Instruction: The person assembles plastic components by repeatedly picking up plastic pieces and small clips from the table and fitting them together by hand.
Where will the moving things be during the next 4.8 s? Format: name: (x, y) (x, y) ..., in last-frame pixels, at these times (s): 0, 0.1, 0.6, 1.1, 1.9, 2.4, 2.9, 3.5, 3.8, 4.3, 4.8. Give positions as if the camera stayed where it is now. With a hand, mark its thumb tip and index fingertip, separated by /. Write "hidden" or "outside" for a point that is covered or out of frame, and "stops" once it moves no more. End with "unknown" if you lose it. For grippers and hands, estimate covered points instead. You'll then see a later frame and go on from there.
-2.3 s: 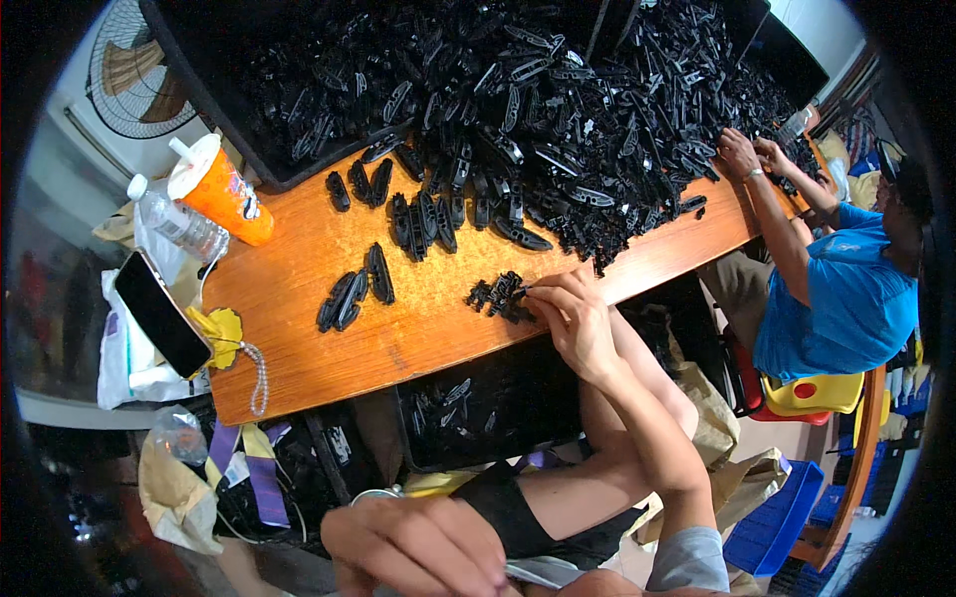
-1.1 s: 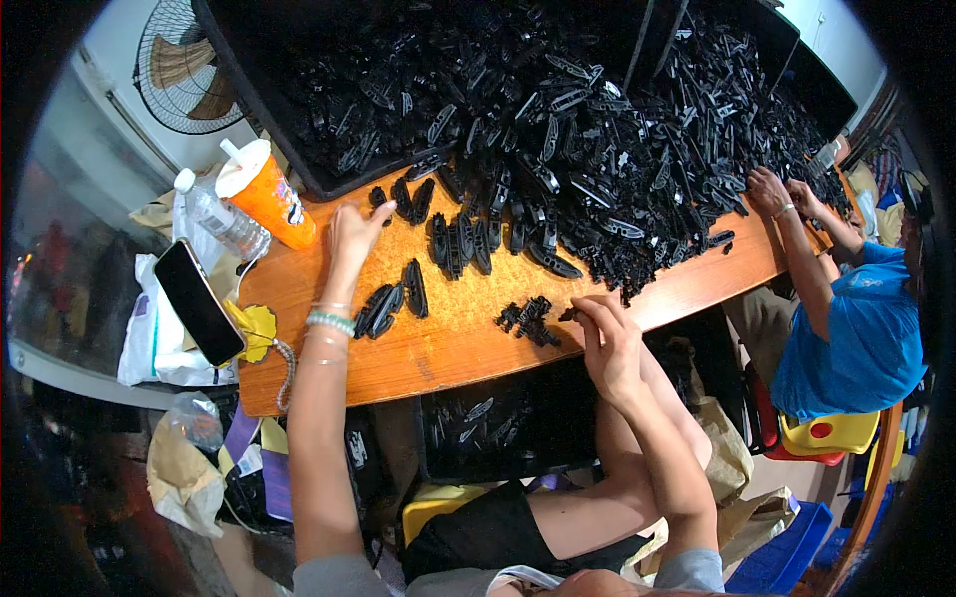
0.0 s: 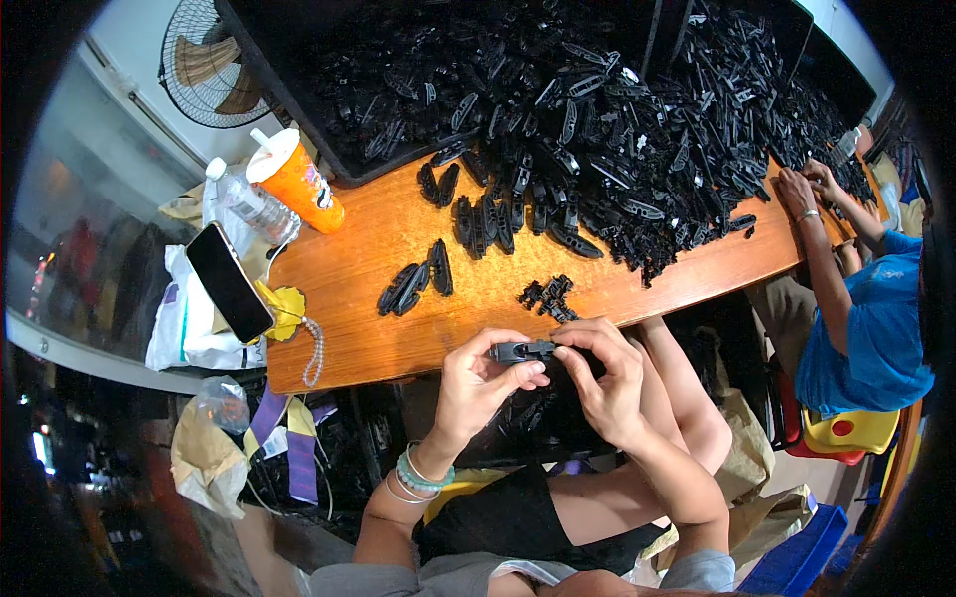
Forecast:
black oval plastic shell: (518, 352) (518, 352) (512, 385) hidden hidden hidden hidden hidden hidden hidden hidden
black oval plastic shell: (441, 267) (441, 267) (441, 267) (442, 261) (510, 320) (526, 342) (512, 356) hidden hidden hidden hidden
black oval plastic shell: (412, 288) (412, 288) (412, 288) (412, 288) (412, 288) (412, 288) (412, 288) (421, 277) (505, 304) (507, 338) (502, 344)
small black plastic clip: hidden hidden hidden (556, 286) (593, 301) (545, 341) hidden hidden hidden hidden hidden
small black plastic clip: hidden hidden hidden hidden hidden hidden hidden (557, 286) (550, 303) (522, 347) hidden
left hand: (533, 364)/(527, 339) (533, 363)/(528, 340) (502, 380)/(515, 374) (459, 275)/(431, 278) (509, 336)/(500, 314) (534, 361)/(532, 335) (514, 363)/(514, 350) (425, 290)/(410, 279) (490, 325)/(498, 312) (524, 361)/(523, 336) (508, 362)/(508, 343)
right hand: (559, 351)/(560, 338) (560, 351)/(560, 337) (533, 384)/(530, 370) (574, 289)/(560, 274) (605, 290)/(589, 288) (552, 339)/(556, 332) (535, 365)/(537, 344) (568, 288)/(560, 274) (568, 315)/(559, 295) (551, 359)/(537, 335) (533, 368)/(535, 341)

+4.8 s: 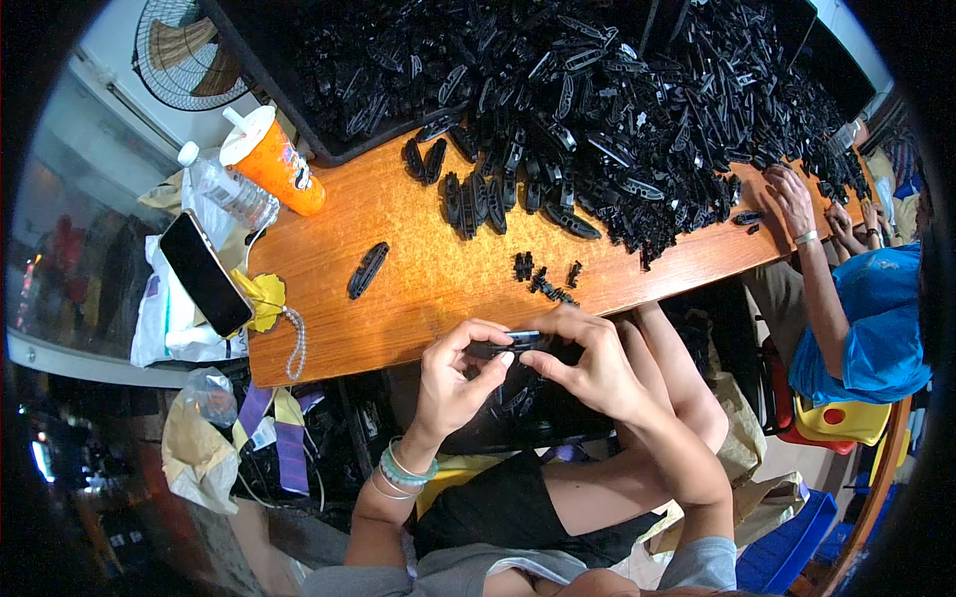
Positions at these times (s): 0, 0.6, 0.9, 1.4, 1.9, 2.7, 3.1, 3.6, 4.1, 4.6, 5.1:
black oval plastic shell: (503, 342) (486, 380) hidden hidden hidden hidden hidden hidden hidden hidden hidden
black oval plastic shell: (367, 270) (367, 270) (371, 265) (494, 287) (518, 308) (519, 348) (514, 354) hidden hidden hidden hidden
black oval plastic shell: (466, 209) (466, 209) (466, 209) (466, 209) (466, 209) (466, 209) (466, 209) (461, 211) (454, 206) (534, 323) (505, 337)
small black plastic clip: hidden hidden (566, 278) (578, 292) (541, 320) (520, 346) hidden hidden hidden hidden hidden
small black plastic clip: hidden hidden hidden hidden hidden hidden hidden (542, 286) (552, 267) (535, 312) (526, 335)
left hand: (503, 351)/(502, 330) (480, 384)/(482, 372) (365, 284)/(346, 269) (469, 310)/(469, 298) (505, 325)/(490, 306) (515, 358)/(508, 335) (502, 361)/(498, 346) (467, 234)/(455, 222) (454, 247)/(449, 236) (514, 331)/(508, 298) (517, 347)/(508, 324)
right hand: (529, 358)/(531, 328) (519, 365)/(518, 360) (577, 286)/(561, 267) (580, 302)/(591, 296) (550, 334)/(550, 315) (541, 358)/(535, 340) (524, 372)/(524, 347) (549, 293)/(549, 280) (557, 271)/(552, 255) (550, 316)/(549, 310) (547, 335)/(547, 327)

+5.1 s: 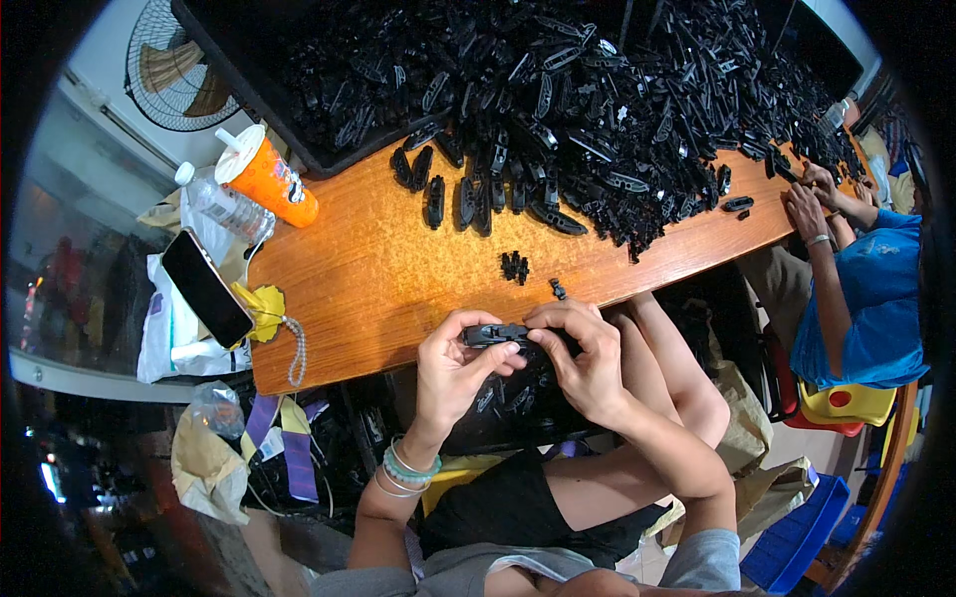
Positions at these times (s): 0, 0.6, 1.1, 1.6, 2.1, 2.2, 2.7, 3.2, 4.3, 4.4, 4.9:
black oval plastic shell: (465, 203) (465, 203) (465, 203) (459, 196) (510, 258) (528, 278) (510, 321) (491, 359) hidden hidden hidden
black oval plastic shell: (482, 209) (482, 209) (482, 209) (482, 209) (482, 209) (482, 209) (482, 209) (482, 209) (506, 333) (507, 338) (517, 352)
black oval plastic shell: (435, 201) (435, 201) (435, 201) (432, 180) stops
small black plastic clip: (557, 288) (557, 288) (557, 288) (567, 278) (551, 288) (549, 289) (531, 318) hidden hidden hidden hidden
small black plastic clip: hidden hidden hidden hidden hidden hidden hidden hidden (541, 315) (531, 318) (524, 338)
left hand: (508, 344)/(498, 321) (499, 344)/(490, 327) (458, 265)/(452, 272) (453, 203)/(441, 199) (485, 269)/(483, 267) (503, 294)/(503, 290) (517, 328)/(505, 305) (482, 348)/(490, 345) (519, 342)/(510, 321) (524, 348)/(517, 326) (532, 373)/(512, 312)
right hand: (536, 331)/(536, 323) (518, 347)/(520, 321) (538, 321)/(541, 313) (568, 276)/(563, 264) (565, 291)/(558, 279) (560, 292)/(553, 276) (544, 316)/(543, 301) (518, 349)/(515, 343) (557, 306)/(547, 296) (546, 321)/(542, 312) (542, 337)/(537, 326)

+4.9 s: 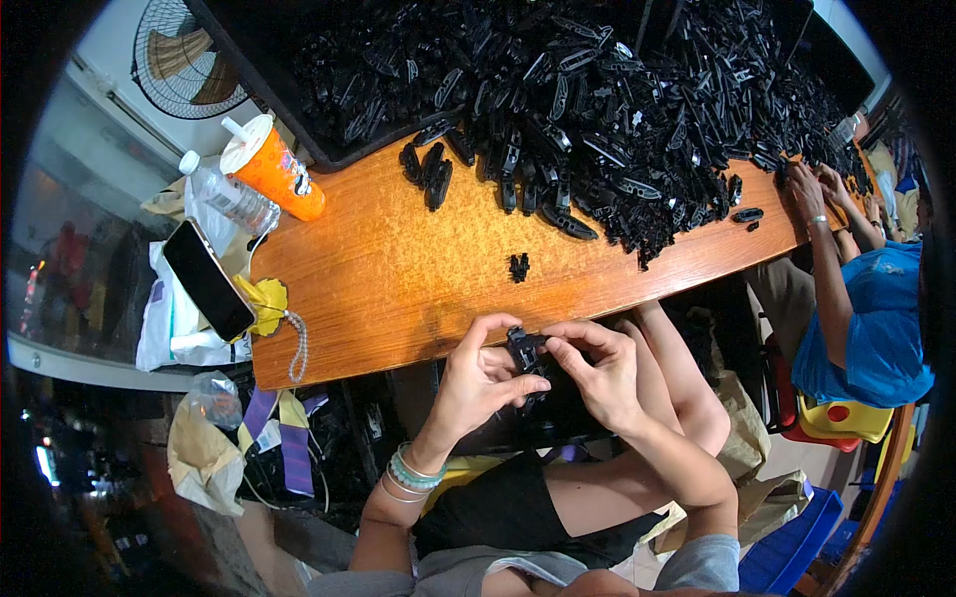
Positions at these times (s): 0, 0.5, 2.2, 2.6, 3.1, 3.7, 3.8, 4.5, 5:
black oval plastic shell: (438, 185) (438, 185) (452, 300) (464, 335) (496, 348) (491, 347) (493, 345) hidden hidden
black oval plastic shell: (411, 164) (411, 164) (411, 164) (411, 164) (411, 164) (411, 164) (411, 164) (409, 161) (469, 276)
small black plastic clip: (524, 266) (524, 266) hidden (540, 297) (523, 339) (515, 340) hidden hidden hidden
small black plastic clip: (514, 269) (514, 269) (514, 269) (514, 269) (514, 269) (514, 269) (514, 269) (525, 284) (532, 295)
left hand: (537, 379)/(519, 316) (520, 361)/(516, 338) (458, 303)/(448, 287) (478, 346)/(472, 325) (510, 357)/(508, 329) (506, 356)/(506, 332) (501, 357)/(501, 334) (420, 160)/(399, 165) (469, 290)/(458, 267)
right hand: (548, 343)/(544, 331) (548, 345)/(544, 335) (558, 271)/(555, 257) (553, 290)/(547, 275) (539, 339)/(539, 324) (532, 343)/(533, 327) (520, 351)/(526, 330) (514, 274)/(521, 262) (551, 291)/(540, 277)

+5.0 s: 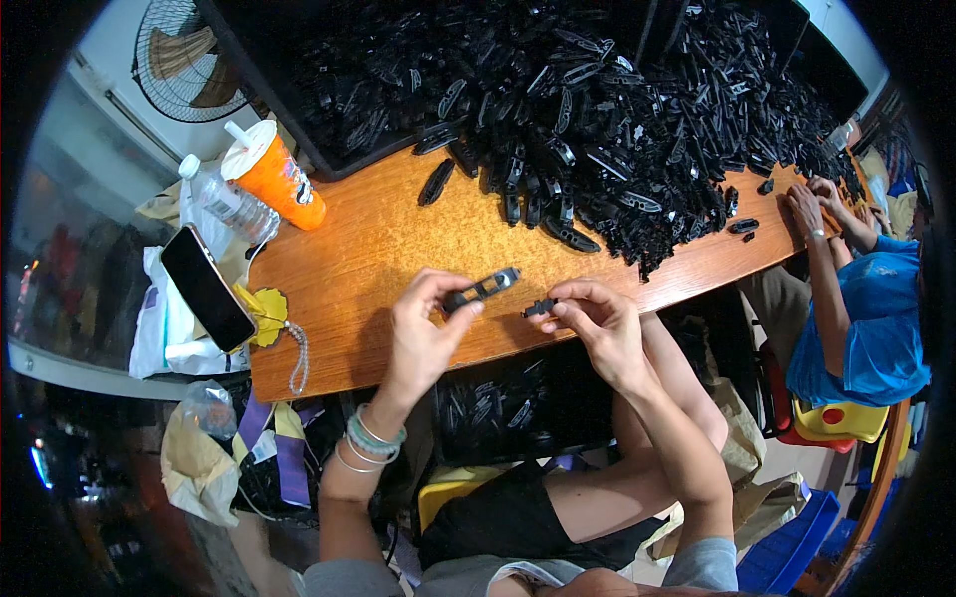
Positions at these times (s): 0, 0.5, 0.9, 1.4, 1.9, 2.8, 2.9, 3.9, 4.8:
black oval plastic shell: (481, 290) (535, 345) (511, 354) (517, 371) hidden hidden hidden hidden hidden
black oval plastic shell: (436, 182) (436, 182) (436, 182) (436, 182) (444, 169) (473, 328) (473, 328) (450, 338) (477, 348)
small black plastic clip: (539, 307) (532, 330) (529, 348) hidden hidden hidden hidden hidden hidden
small black plastic clip: hidden hidden hidden hidden hidden (542, 274) (542, 274) (511, 277) (511, 323)
left hand: (476, 302)/(466, 280) (525, 357)/(516, 323) (522, 359)/(515, 335) (501, 368)/(515, 357) (436, 190)/(437, 164) (479, 334)/(471, 317) (479, 333)/(470, 317) (479, 338)/(470, 324) (502, 355)/(497, 328)
right hand: (557, 304)/(546, 290) (549, 335)/(546, 322) (546, 346)/(544, 332) (532, 371)/(529, 354) (624, 248)/(629, 230) (559, 267)/(556, 259) (559, 268)/(556, 260) (528, 278)/(528, 270) (525, 331)/(527, 326)

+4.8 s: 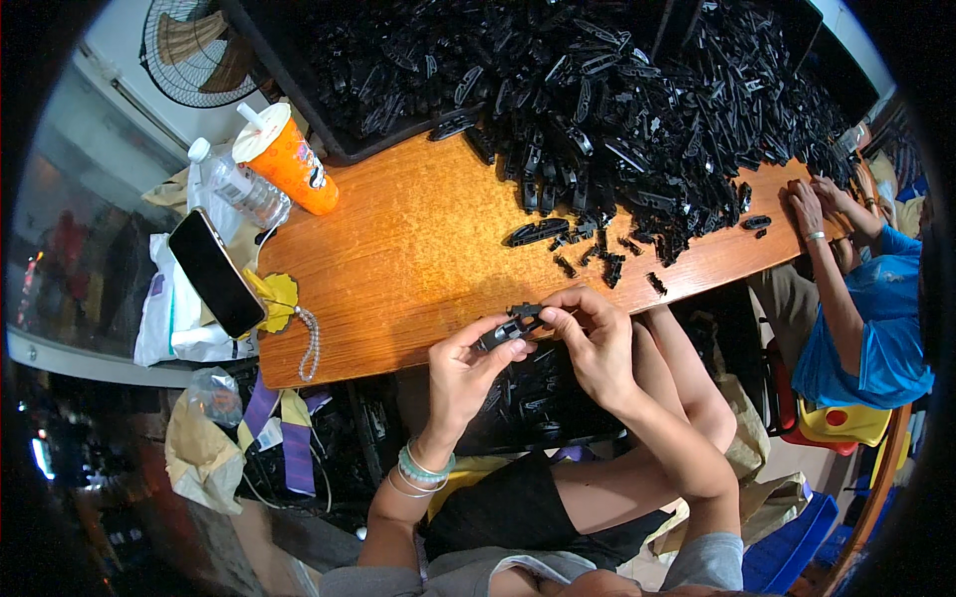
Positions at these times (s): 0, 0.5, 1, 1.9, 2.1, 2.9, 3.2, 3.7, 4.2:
black oval plastic shell: (536, 231) (536, 231) (536, 231) (526, 319) (537, 336) (513, 356) hidden hidden hidden
black oval plastic shell: (530, 194) (530, 194) (530, 194) (530, 194) (530, 194) (530, 194) (530, 194) (487, 223) (523, 327)
small black plastic clip: (526, 310) (531, 335) hidden hidden hidden hidden hidden hidden hidden
small black plastic clip: hidden hidden (493, 321) (556, 311) (548, 325) (533, 351) hidden hidden hidden
small black plastic clip: (565, 266) (565, 266) (565, 266) (565, 266) (565, 266) (565, 266) (565, 266) (563, 284) (542, 327)
left hand: (517, 342)/(512, 315) (519, 350)/(516, 330) (474, 359)/(478, 348) (527, 337)/(517, 311) (541, 349)/(530, 317) (513, 360)/(519, 346) (524, 239)/(514, 231) (478, 239)/(467, 230) (514, 337)/(518, 317)
right hand: (541, 319)/(542, 313) (541, 345)/(548, 324) (525, 346)/(523, 333) (565, 323)/(559, 311) (561, 328)/(556, 319) (535, 364)/(540, 343) (553, 314)/(558, 302) (576, 290)/(576, 280) (560, 335)/(557, 318)

